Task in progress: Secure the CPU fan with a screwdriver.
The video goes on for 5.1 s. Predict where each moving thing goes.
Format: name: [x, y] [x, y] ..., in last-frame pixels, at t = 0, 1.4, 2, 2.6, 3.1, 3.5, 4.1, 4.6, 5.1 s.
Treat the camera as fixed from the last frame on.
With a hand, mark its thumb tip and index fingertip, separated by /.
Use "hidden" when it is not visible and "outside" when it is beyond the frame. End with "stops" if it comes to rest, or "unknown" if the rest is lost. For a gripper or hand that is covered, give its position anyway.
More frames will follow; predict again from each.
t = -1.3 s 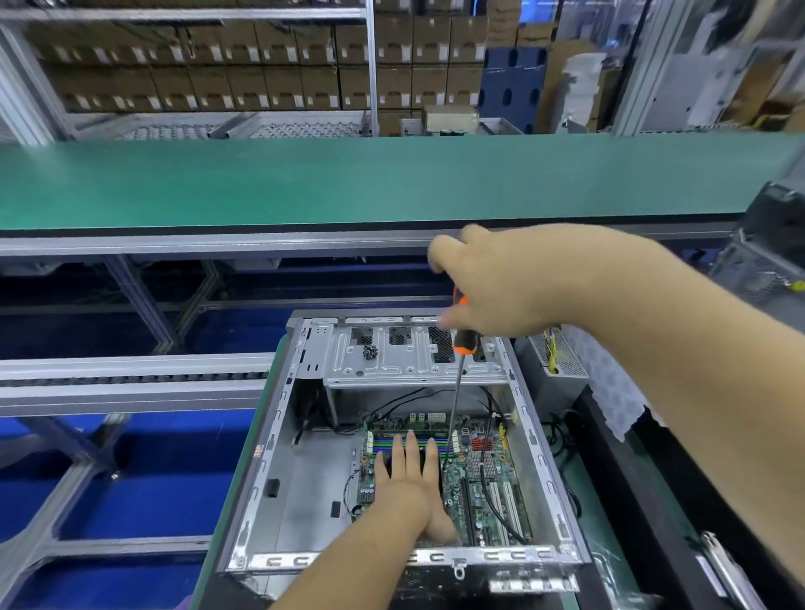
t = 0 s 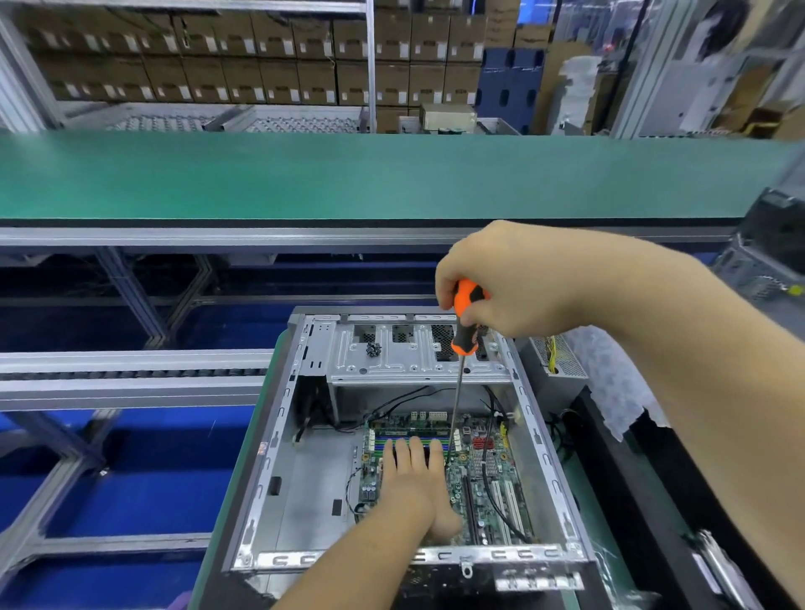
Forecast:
orange and black screwdriver: [463, 345] [467, 347] [483, 339] [469, 339] [481, 344] [475, 346] [482, 342] [493, 342] [489, 344]
right hand: [457, 317]/[439, 312] [433, 309]/[477, 298] [444, 297]/[490, 291] [476, 305]/[480, 286] [463, 304]/[459, 289] [458, 310]/[444, 298] [465, 312]/[479, 288] [456, 286]/[508, 289] [476, 316]/[467, 292]

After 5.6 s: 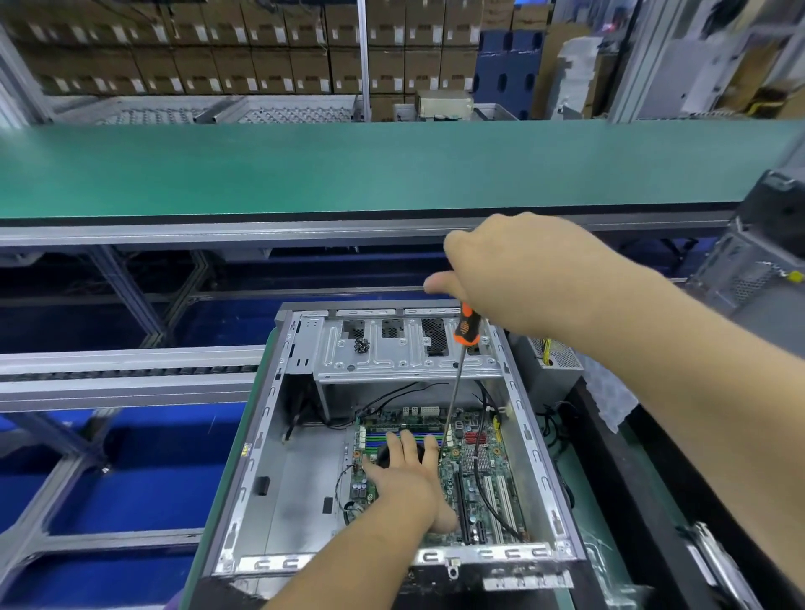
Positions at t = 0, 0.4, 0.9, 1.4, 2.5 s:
left hand: [441, 521]/[424, 435] [443, 521]/[424, 435] [442, 523]/[424, 436] [442, 524]/[424, 436] [447, 519]/[410, 427]
right hand: [432, 278]/[472, 268] [445, 299]/[470, 290] [430, 302]/[476, 289] [442, 309]/[433, 289] [445, 303]/[446, 296]

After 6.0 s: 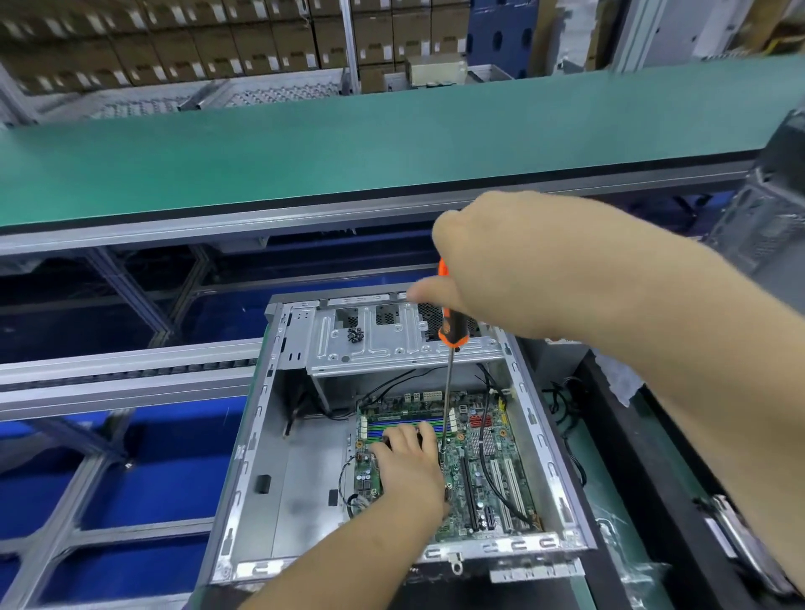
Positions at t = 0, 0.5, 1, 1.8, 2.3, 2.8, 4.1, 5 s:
orange and black screwdriver: hidden hidden [405, 351] [426, 338] [441, 325] [444, 326] [487, 348] [492, 356]
left hand: [447, 501]/[419, 416] [447, 501]/[419, 414] [444, 500]/[419, 415] [438, 501]/[417, 416] [442, 503]/[419, 415] [446, 503]/[419, 415] [445, 483]/[424, 413] [445, 489]/[426, 420]

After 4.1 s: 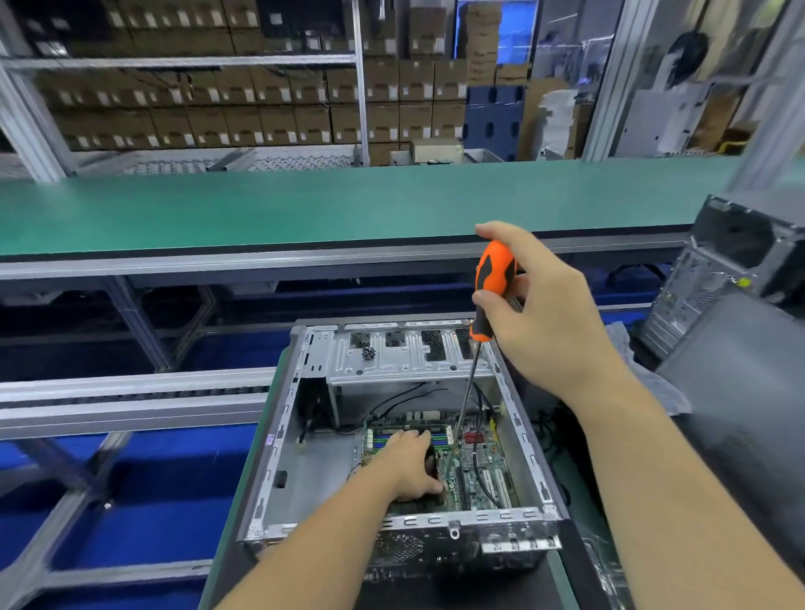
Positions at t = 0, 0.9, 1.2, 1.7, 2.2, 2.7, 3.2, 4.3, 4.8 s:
orange and black screwdriver: [481, 332] [484, 346] [484, 343] [490, 345] [445, 360] [430, 364] [466, 354] [464, 345] [445, 354]
right hand: [478, 295]/[476, 227] [482, 313]/[481, 258] [486, 310]/[483, 255] [488, 309]/[487, 254] [430, 330]/[430, 277] [412, 333]/[407, 283] [452, 316]/[461, 273] [455, 299]/[452, 263] [435, 323]/[410, 279]

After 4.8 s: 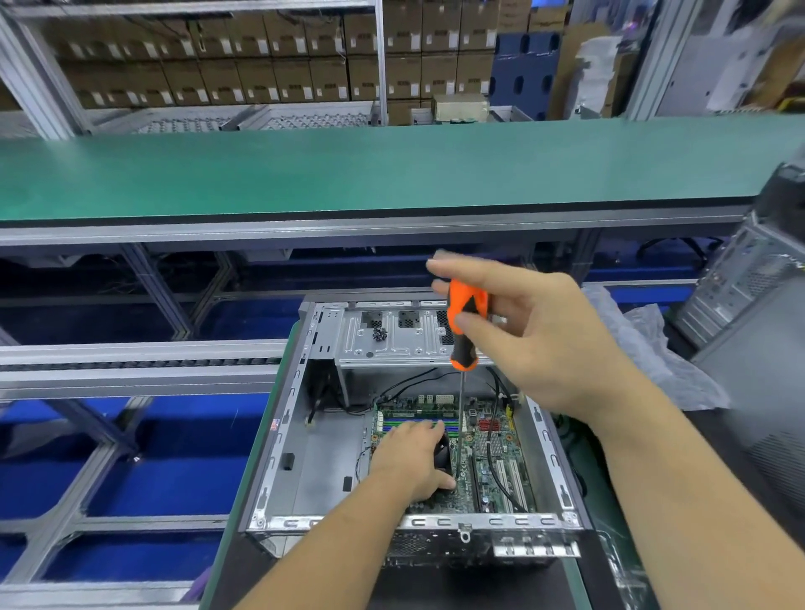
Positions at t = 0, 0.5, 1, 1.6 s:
orange and black screwdriver: [464, 360] [474, 360] [486, 356] [498, 361]
right hand: [453, 321]/[425, 269] [452, 317]/[447, 276] [454, 294]/[472, 270] [469, 269]/[511, 282]

